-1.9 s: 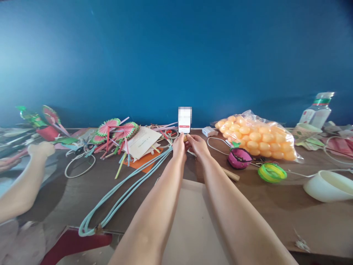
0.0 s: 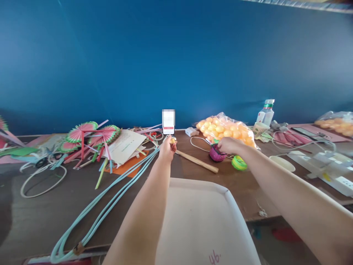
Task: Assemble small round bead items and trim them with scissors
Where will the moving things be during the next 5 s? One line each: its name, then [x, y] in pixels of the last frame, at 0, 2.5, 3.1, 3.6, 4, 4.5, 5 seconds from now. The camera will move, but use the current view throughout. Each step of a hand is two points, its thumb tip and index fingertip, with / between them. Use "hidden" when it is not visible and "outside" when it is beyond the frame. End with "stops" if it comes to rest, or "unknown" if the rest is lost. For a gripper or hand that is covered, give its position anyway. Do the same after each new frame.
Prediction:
right hand: [220, 152]/[220, 152] [216, 152]/[216, 152] [189, 131]/[192, 131] [174, 136]/[178, 137] stops

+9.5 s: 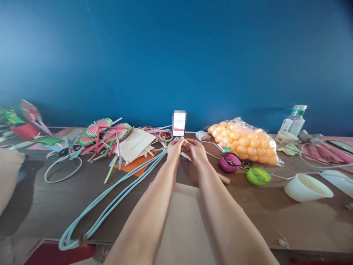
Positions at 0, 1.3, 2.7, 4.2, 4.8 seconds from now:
small yellow round bead item: [183, 143] [170, 141] stops
small hammer with wooden handle: [205, 167] [192, 142] [188, 146] stops
left hand: [184, 136]/[184, 142] [167, 136]/[169, 137] stops

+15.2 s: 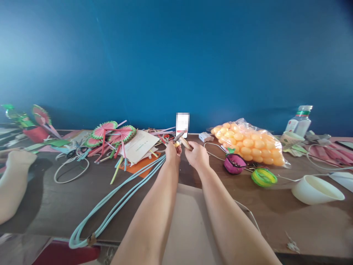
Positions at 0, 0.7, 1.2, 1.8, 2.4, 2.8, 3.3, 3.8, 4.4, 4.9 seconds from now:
small hammer with wooden handle: [192, 149] [192, 151] [191, 151] [192, 150] [193, 150] [193, 151] [193, 153] [192, 157] [194, 163] [194, 165]
right hand: [188, 149]/[185, 145] [187, 151]/[185, 150] [187, 151]/[184, 151] [187, 151]/[184, 149] [187, 150]/[186, 149] [188, 150]/[186, 150] [188, 153]/[187, 151] [188, 158]/[188, 157] [185, 152]/[184, 150] [182, 154]/[182, 150]

